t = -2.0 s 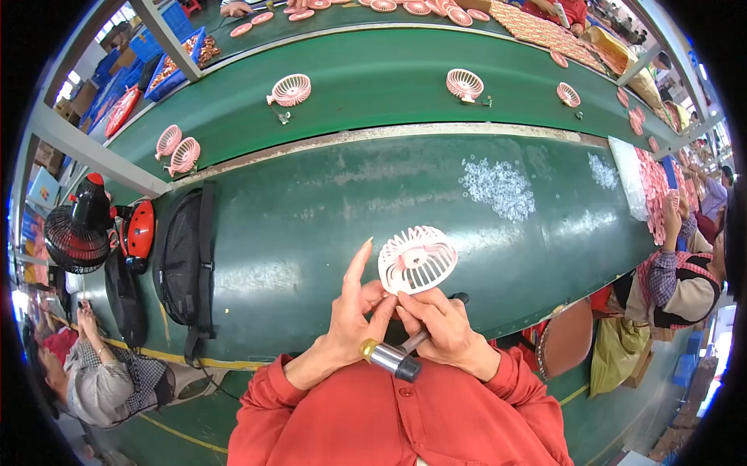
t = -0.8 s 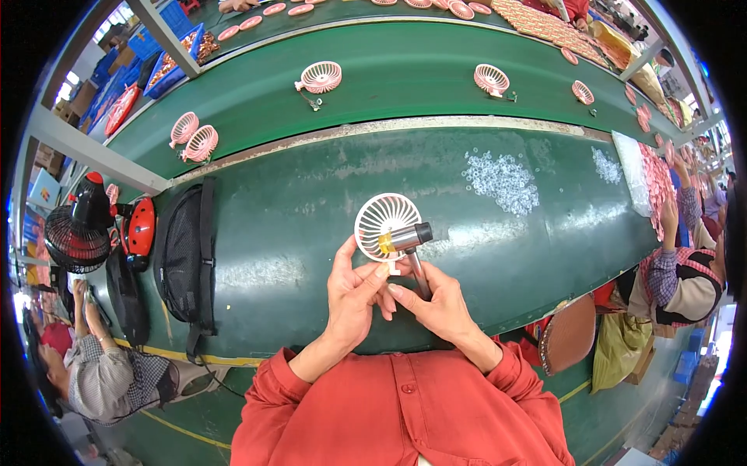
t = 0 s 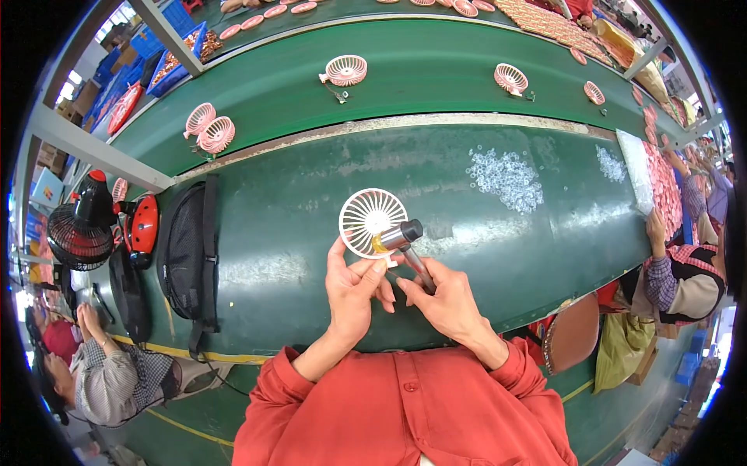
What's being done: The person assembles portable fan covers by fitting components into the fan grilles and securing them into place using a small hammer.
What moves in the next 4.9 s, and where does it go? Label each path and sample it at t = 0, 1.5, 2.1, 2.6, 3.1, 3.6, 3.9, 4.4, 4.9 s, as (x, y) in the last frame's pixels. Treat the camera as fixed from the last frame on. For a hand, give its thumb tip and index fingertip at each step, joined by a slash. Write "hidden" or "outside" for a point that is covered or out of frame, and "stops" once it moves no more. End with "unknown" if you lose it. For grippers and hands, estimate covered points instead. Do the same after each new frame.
small hammer with yellow and black tips: (407, 248) (449, 209) (421, 218) (461, 242) (549, 208) (532, 205) (484, 220) (452, 232) (457, 232)
pink fan grille with wired board: (373, 223) (403, 261) (386, 258) (388, 257) (381, 271) (386, 272) (386, 276) (404, 288) (405, 288)
pink fan grille with wired board: (217, 134) (245, 124) (307, 249) stops
left hand: (379, 259)/(352, 232) (268, 145)/(256, 125) (360, 279)/(357, 251) (386, 292)/(402, 273) (382, 298)/(388, 277) (403, 296)/(388, 251) (396, 294)/(384, 248) (412, 311)/(400, 257) (413, 310)/(402, 257)
right hand: (401, 282)/(405, 267) (425, 234)/(426, 244) (413, 242)/(428, 252) (462, 269)/(462, 246) (535, 218)/(533, 223) (519, 224)/(523, 228) (466, 248)/(459, 247) (442, 254)/(429, 264) (438, 253)/(426, 262)

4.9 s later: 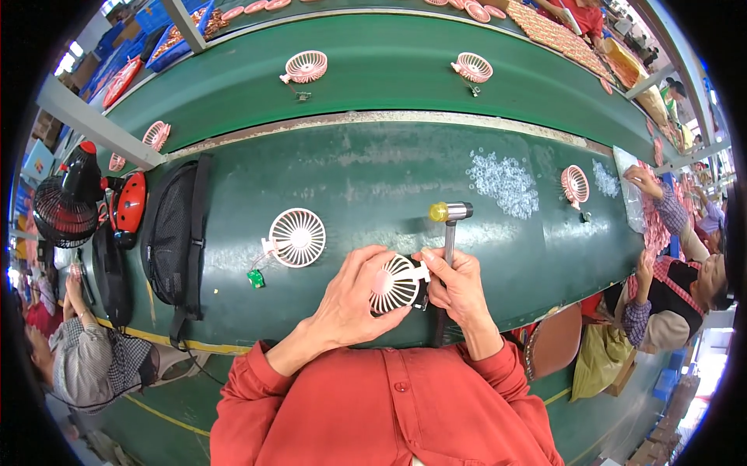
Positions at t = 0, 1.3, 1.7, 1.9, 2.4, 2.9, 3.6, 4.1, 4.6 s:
small hammer with yellow and black tips: (451, 233) (430, 247) (428, 240) (434, 241) (431, 248) (467, 221) (454, 238) (460, 199) (468, 193)
pink fan grille with wired board: (392, 284) (385, 282) (379, 282) (377, 276) (378, 271) (375, 183) (418, 61) stops
pink fan grille with wired board: (155, 136) (155, 136) (155, 136) (155, 136) (155, 136) (155, 136) (217, 110) (265, 213) (364, 222)
left hand: (400, 308)/(393, 253) (399, 303)/(389, 250) (392, 302)/(380, 249) (391, 294)/(372, 245) (392, 292)/(369, 239) (384, 190)/(365, 171) (225, 124)/(219, 118) (361, 248)/(365, 223) (382, 283)/(375, 245)
right hand: (430, 252)/(417, 260) (415, 271)/(420, 250) (409, 268)/(410, 255) (413, 269)/(411, 264) (415, 271)/(411, 267) (445, 239)/(447, 236) (430, 253)/(423, 251) (444, 219)/(428, 211) (442, 212)/(431, 204)

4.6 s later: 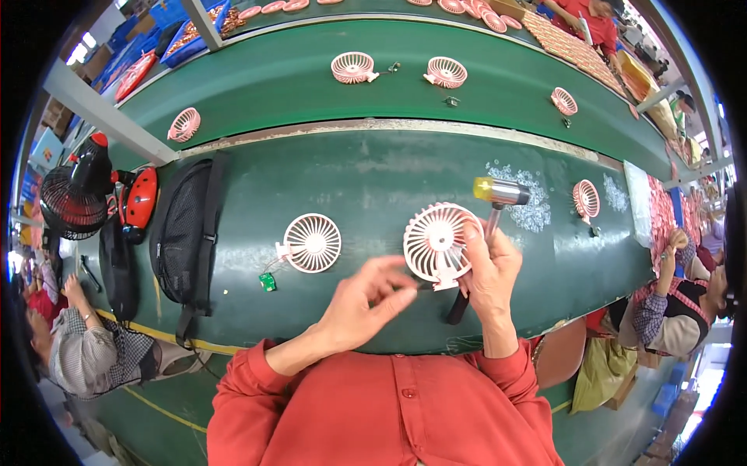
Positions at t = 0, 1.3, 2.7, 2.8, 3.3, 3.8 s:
small hammer with yellow and black tips: (496, 210) (445, 253) (486, 249) (487, 230) (446, 242) (459, 260)
pink fan grille with wired board: (442, 241) (392, 230) (411, 276) stops
left hand: (410, 295)/(403, 256) (390, 250)/(408, 255) (394, 293)/(401, 294) (411, 316)/(404, 295) (415, 303)/(422, 288) (416, 306)/(423, 291)
right hand: (471, 227)/(459, 219) (415, 289)/(419, 271) (443, 273)/(446, 277) (451, 265)/(449, 268) (445, 262)/(454, 256) (470, 280)/(470, 272)

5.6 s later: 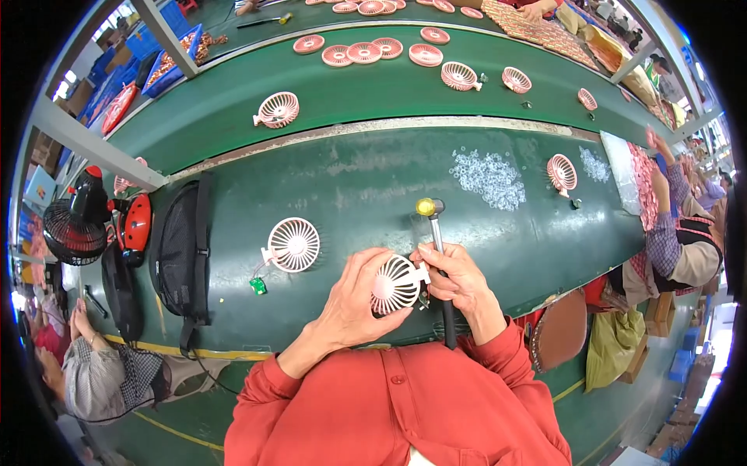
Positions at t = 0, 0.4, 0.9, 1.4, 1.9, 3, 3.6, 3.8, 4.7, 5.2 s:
small hammer with yellow and black tips: (435, 227) (442, 227) (431, 241) (458, 211) (420, 238) (425, 201) (408, 249) (410, 251) (414, 264) (391, 286)
pink fan grille with wired board: (293, 245) (293, 245) (293, 245) (293, 245) (327, 262) (387, 243) (368, 230) (372, 231) (380, 235) (377, 228)
pink fan grille with wired board: (393, 283) (391, 281) (384, 276) (309, 168) (344, 84) stops
left hand: (403, 307)/(393, 254) (403, 302)/(387, 249) (401, 301)/(379, 247) (322, 188)/(303, 165) (345, 250)/(324, 230) (372, 258)/(393, 261) (374, 256)/(369, 251) (370, 255)/(376, 250) (374, 259)/(388, 254) (388, 275)/(380, 245)
right hand: (426, 247)/(415, 259) (427, 250)/(415, 260) (413, 264)/(412, 254) (434, 232)/(429, 232) (407, 257)/(402, 256) (414, 221)/(414, 225) (404, 278)/(405, 277) (403, 282)/(402, 280) (408, 295)/(402, 291) (407, 304)/(396, 272)

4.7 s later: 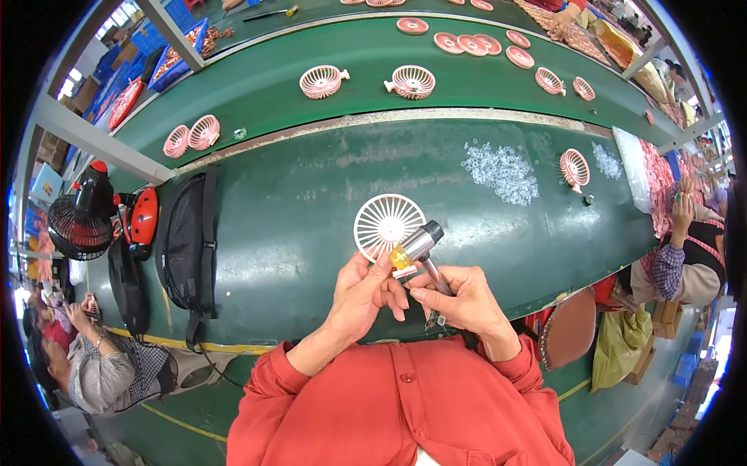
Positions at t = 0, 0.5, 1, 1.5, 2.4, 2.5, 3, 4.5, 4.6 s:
small hammer with yellow and black tips: (425, 260) (400, 281) (403, 303) (393, 317) (398, 262) (396, 279) (394, 306) (442, 204) (453, 198)
pink fan grille with wired board: (390, 230) (387, 223) (392, 229) (413, 244) (379, 228) (382, 235) (396, 271) (405, 239) (402, 240)
left hand: (383, 254)/(398, 249) (397, 271)/(389, 239) (393, 272)/(361, 229) (391, 277)/(356, 223) (380, 269)/(360, 231) (383, 276)/(363, 235) (385, 302)/(365, 253) (412, 270)/(418, 250) (412, 269)/(418, 249)
right hand: (418, 292)/(412, 287) (416, 300)/(406, 267) (416, 295)/(407, 264) (405, 304)/(396, 274) (399, 284)/(407, 254) (406, 293)/(408, 267) (417, 323)/(407, 306) (446, 224)/(452, 214) (464, 221)/(464, 206)

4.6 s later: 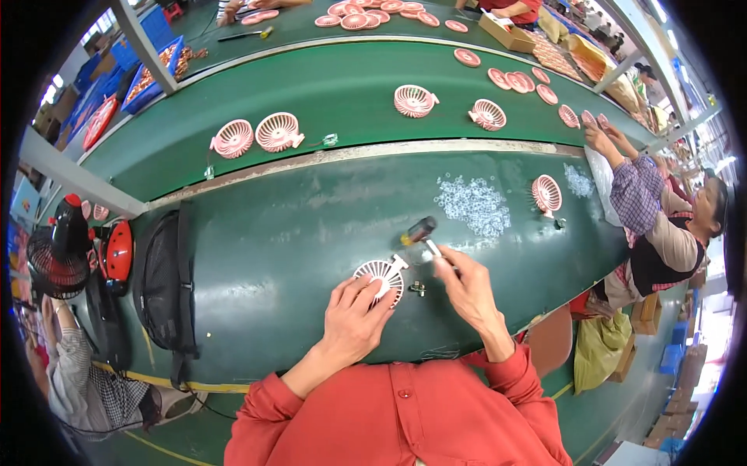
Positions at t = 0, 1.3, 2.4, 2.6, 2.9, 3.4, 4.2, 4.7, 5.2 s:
small hammer with yellow and black tips: (427, 241) (498, 225) (421, 248) (427, 248) (426, 248) (425, 252) (418, 256) (431, 251) (520, 267)
pink fan grille with wired board: (378, 284) (370, 297) (384, 304) (384, 304) (382, 305) (381, 305) (380, 305) (378, 299) (267, 152)
left hand: (389, 312)/(394, 294) (370, 318)/(370, 297) (391, 327)/(383, 276) (390, 326)/(383, 275) (389, 326)/(381, 274) (387, 326)/(379, 275) (388, 324)/(377, 272) (390, 322)/(374, 266) (279, 173)/(276, 151)
right hand: (439, 264)/(438, 248) (494, 243)/(499, 247) (414, 270)/(405, 280) (416, 269)/(405, 278) (415, 272)/(404, 280) (413, 274)/(403, 282) (406, 291)/(403, 278) (409, 283)/(407, 279) (487, 266)/(483, 275)

